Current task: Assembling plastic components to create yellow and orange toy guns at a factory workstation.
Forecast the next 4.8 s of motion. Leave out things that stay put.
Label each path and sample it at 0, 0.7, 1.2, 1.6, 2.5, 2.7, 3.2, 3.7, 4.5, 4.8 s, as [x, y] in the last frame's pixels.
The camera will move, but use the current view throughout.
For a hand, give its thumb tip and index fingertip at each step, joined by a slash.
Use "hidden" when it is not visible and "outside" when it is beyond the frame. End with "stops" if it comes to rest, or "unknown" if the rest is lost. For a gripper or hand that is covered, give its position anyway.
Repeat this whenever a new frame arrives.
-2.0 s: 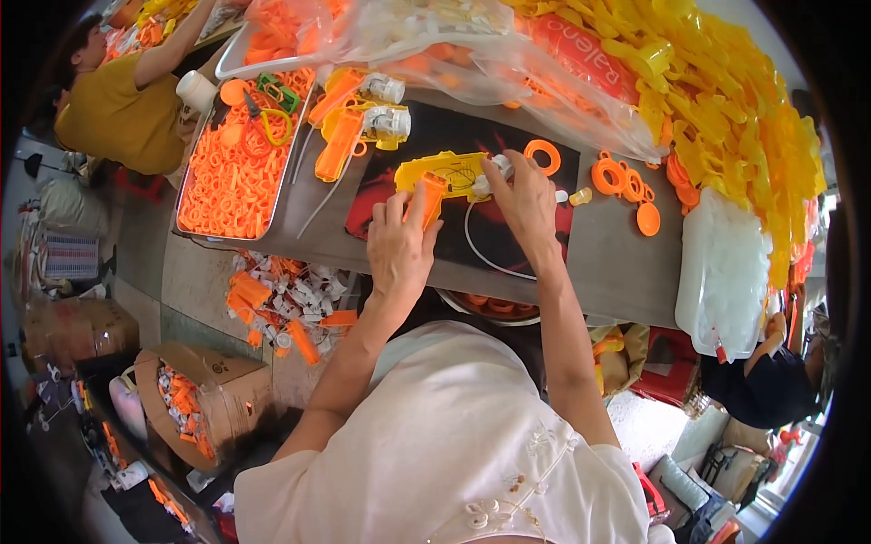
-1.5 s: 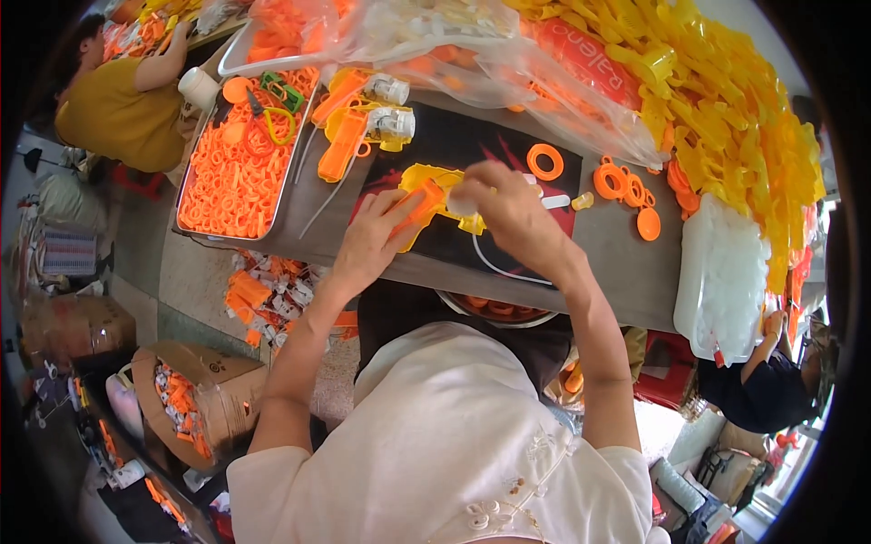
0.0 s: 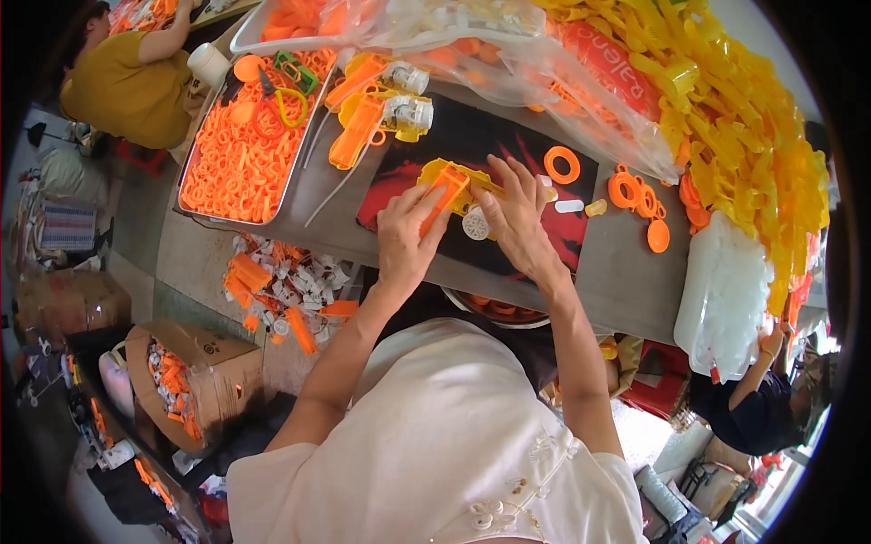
yellow toy gun shell half: [460, 180] [460, 179] [474, 193] [476, 188] [492, 197] [491, 193] [489, 204] [489, 188] [491, 188] [474, 191]
orange battery holder grip: [441, 196] [445, 194] hidden hidden hidden hidden hidden [426, 212] [419, 216] [426, 215]
white motor unit with tube: [478, 222] [481, 222] [514, 215] [510, 205] [487, 177] [484, 175] [487, 173] [494, 167] [508, 171] [506, 177]
left hand: [445, 214]/[441, 187] [441, 217]/[444, 192] [461, 196]/[467, 188] [464, 211]/[468, 185] [470, 190]/[484, 163] [469, 187]/[480, 160] [470, 185]/[483, 158] [465, 175]/[490, 145] [469, 180]/[495, 157] [462, 182]/[486, 162]
right hand: [479, 200]/[472, 184] [485, 197]/[479, 191] [507, 233]/[501, 202] [527, 184]/[522, 198] [481, 213]/[489, 203] [479, 208]/[484, 198] [493, 228]/[510, 172] [485, 215]/[525, 142] [475, 206]/[524, 140] [470, 210]/[513, 147]

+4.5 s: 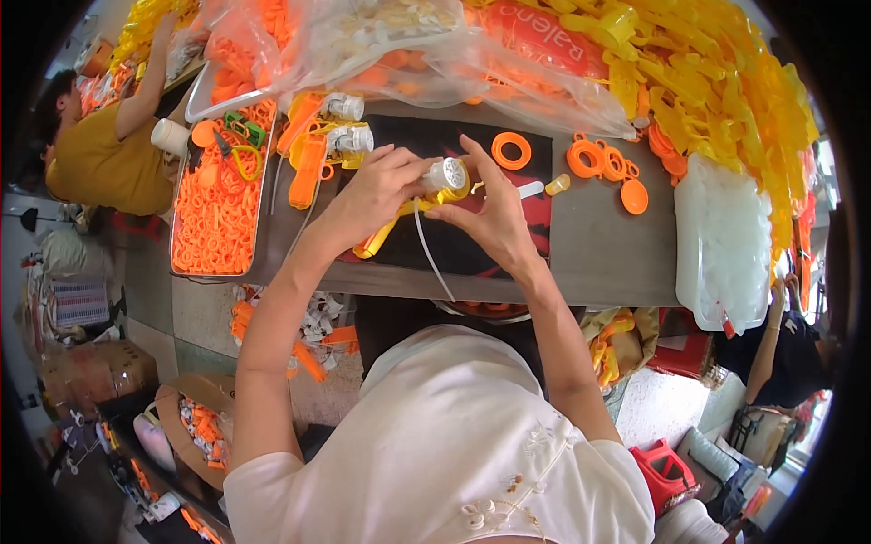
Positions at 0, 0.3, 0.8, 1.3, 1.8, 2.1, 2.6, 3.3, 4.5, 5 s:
yellow toy gun shell half: [438, 194] [427, 201] [445, 212] [439, 198] [435, 197] [432, 196] [423, 190] [430, 186] [420, 183] [415, 173]
orange battery holder grip: [377, 237] [386, 234] [399, 230] [412, 226] [413, 232] [417, 232] [412, 226] [412, 230] [399, 229] [407, 195]
white motor unit with tube: [444, 175] [439, 182] [447, 199] [452, 182] [455, 182] [458, 181] [457, 180] [460, 180] [451, 180] [435, 178]
small orange ring trigger: hidden hidden hidden hidden [504, 221] [452, 224] hidden hidden [425, 215] hidden
left hand: [418, 191]/[438, 163] [413, 195]/[432, 169] [422, 212]/[433, 181] [409, 184]/[418, 167] [419, 187]/[425, 170] [421, 191]/[427, 170] [431, 195]/[430, 171] [436, 195]/[429, 177] [424, 193]/[421, 172] [432, 193]/[421, 183]
right hand: [429, 215]/[463, 138] [425, 220]/[454, 148] [627, 170]/[634, 167] [617, 162]/[624, 165] [515, 240]/[509, 221] [463, 235]/[461, 217] [448, 230]/[437, 212] [455, 238]/[436, 219] [455, 225]/[442, 196] [452, 199]/[446, 165]

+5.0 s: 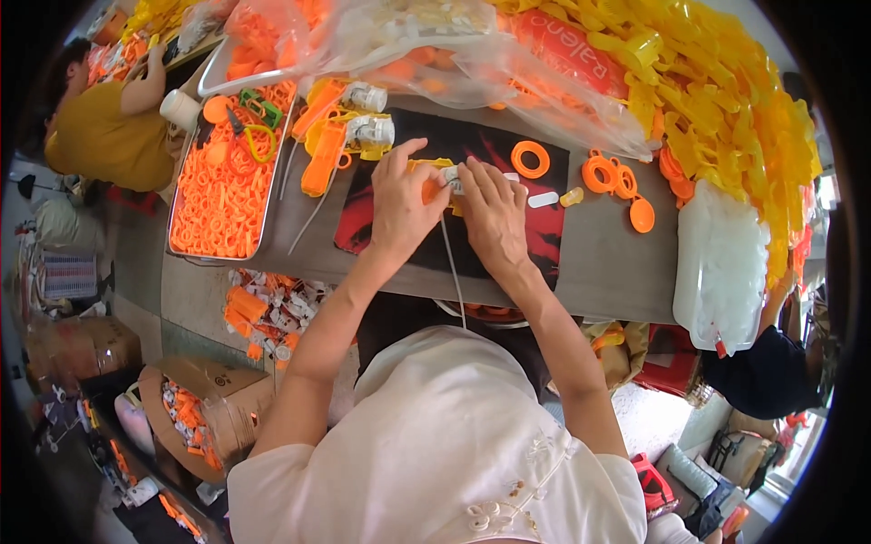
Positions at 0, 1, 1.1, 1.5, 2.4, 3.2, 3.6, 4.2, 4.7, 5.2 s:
yellow toy gun shell half: [438, 171] [440, 170] [440, 168] [438, 168] [429, 168] [409, 93] [424, 90] stops
orange battery holder grip: [429, 192] hidden hidden hidden hidden [400, 106] [413, 108] stops
white motor unit with tube: [455, 178] [465, 183] [466, 183] [458, 180] [454, 178] [460, 120] [463, 92] stops
yellow toy gun shell half: hidden hidden hidden hidden hidden hidden hidden hidden outside [481, 171]
left hand: [449, 193]/[439, 182] [445, 182]/[445, 175] [445, 183]/[444, 176] [446, 185]/[446, 177] [432, 203]/[453, 185] [320, 200]/[337, 162] [405, 204]/[414, 175] [458, 222]/[464, 196] [472, 211]/[467, 182] [420, 139]/[411, 140]
right hand: [467, 200]/[465, 166] [468, 201]/[475, 170] [470, 201]/[474, 175] [473, 202]/[469, 178] [467, 196]/[468, 181] [430, 118]/[429, 87] [512, 157]/[506, 128] [608, 19]/[616, 19] outside/[620, 0] [531, 185]/[527, 169]

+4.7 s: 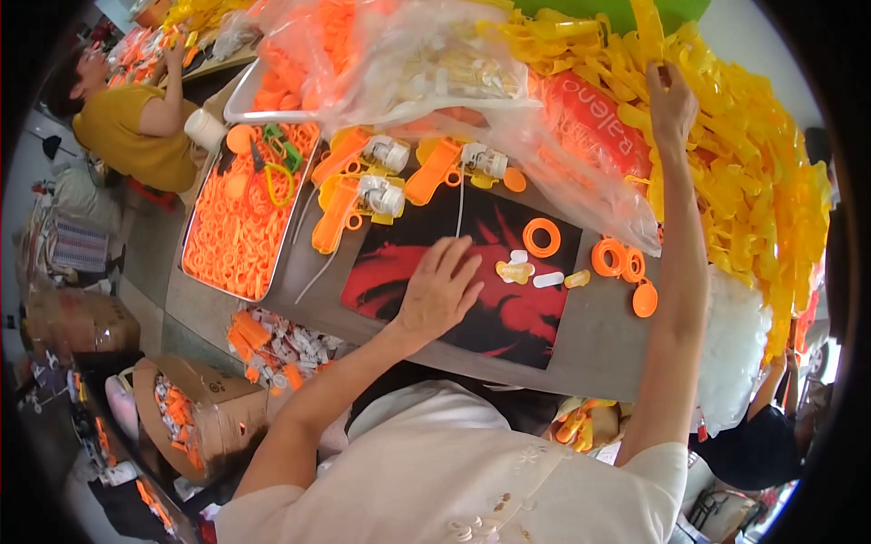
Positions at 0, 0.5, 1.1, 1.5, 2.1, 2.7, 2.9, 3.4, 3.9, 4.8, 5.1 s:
yellow toy gun shell half: [649, 34] [490, 262] [437, 255] [438, 253] [433, 252] [428, 263] [428, 263] [438, 257] [448, 262] [452, 269] [448, 258]
white motor unit with tube: hidden hidden hidden hidden [220, 321] [293, 344] [355, 382] [566, 406] [464, 317] [466, 321] [454, 318]
orange battery holder grip: hidden hidden hidden hidden hidden [360, 375] [390, 371] [472, 357] [553, 338] stops
left hand: [479, 287]/[479, 259] [439, 208]/[430, 208] [258, 355]/[254, 347] [304, 339]/[308, 322] [240, 322]/[226, 315] [315, 349]/[305, 321] [375, 375]/[366, 357] [416, 245]/[419, 214] [438, 268]/[438, 242] [443, 278]/[447, 256] [433, 271]/[427, 246]
right hand: [658, 71]/[663, 74] [538, 279]/[536, 265] [466, 293]/[464, 269] [473, 294]/[468, 275] [474, 294]/[466, 280] [359, 316]/[348, 313] [420, 322]/[406, 320] [586, 343]/[580, 347] [474, 289]/[480, 285] [473, 290]/[481, 288] [458, 284]/[475, 281]

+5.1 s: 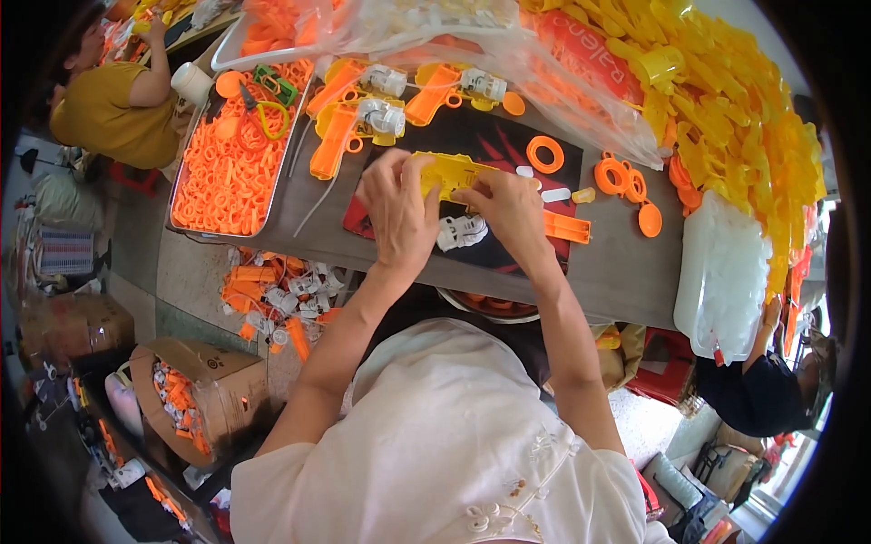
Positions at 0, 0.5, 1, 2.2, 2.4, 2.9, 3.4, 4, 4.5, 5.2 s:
yellow toy gun shell half: [446, 177] [450, 178] [447, 175] [447, 175] [434, 164] [431, 162] [442, 166] [459, 166] [457, 180] [460, 193]
white motor unit with tube: [461, 233] [461, 233] [461, 233] [477, 208] [467, 213] [467, 213] [467, 213] [471, 213] [486, 184] [451, 162]
orange battery holder grip: [563, 227] [547, 222] [520, 197] [420, 199] [420, 186] [420, 185] [422, 177] [432, 183] [442, 189] [408, 219]
left hand: [434, 187]/[426, 159] [453, 190]/[444, 188] [456, 191]/[452, 179] [423, 207]/[419, 172] [420, 203]/[416, 182] [425, 203]/[423, 192] [427, 191]/[424, 181] [444, 176]/[450, 163] [455, 200]/[454, 167] [453, 185]/[463, 149]
right hand: [460, 198]/[477, 196] [567, 245]/[581, 220] [501, 243]/[491, 225] [479, 189]/[494, 179] [460, 181]/[454, 167] [453, 171]/[445, 159] [464, 178]/[459, 165] [477, 220]/[458, 191] [502, 161]/[511, 171] [491, 180]/[487, 160]

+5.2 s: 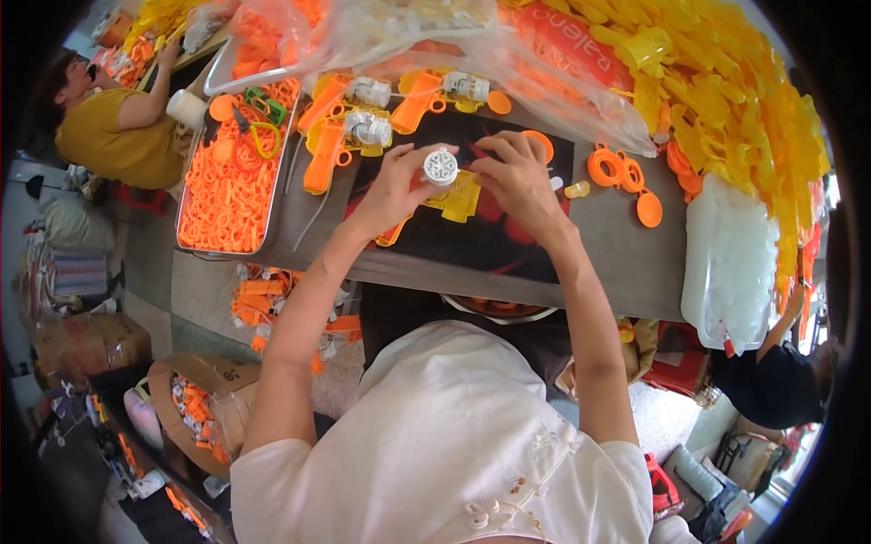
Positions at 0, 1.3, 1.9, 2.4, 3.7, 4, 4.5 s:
yellow toy gun shell half: [455, 197] [455, 189] [453, 178] [452, 182] [448, 203] [442, 205] [446, 193]
white motor unit with tube: [440, 167] [444, 162] [433, 160] [456, 164] [454, 187] [447, 189] [460, 181]
orange battery holder grip: [395, 228] [396, 234] [401, 215] [403, 216] hidden hidden [420, 207]
large orange ring: [630, 174] [630, 174] [630, 174] [630, 174] [629, 173] [643, 178] [669, 188]
left hand: [444, 190]/[450, 154] [442, 182]/[441, 146] [427, 175]/[437, 138] [440, 179]/[459, 152] [441, 202]/[449, 172] [435, 203]/[443, 173] [438, 207]/[425, 187]
right hand: [480, 182]/[474, 163] [450, 215]/[458, 179] [454, 213]/[479, 136] [457, 207]/[483, 133] [621, 182]/[632, 173] [641, 178]/[653, 170] [585, 206]/[581, 201]

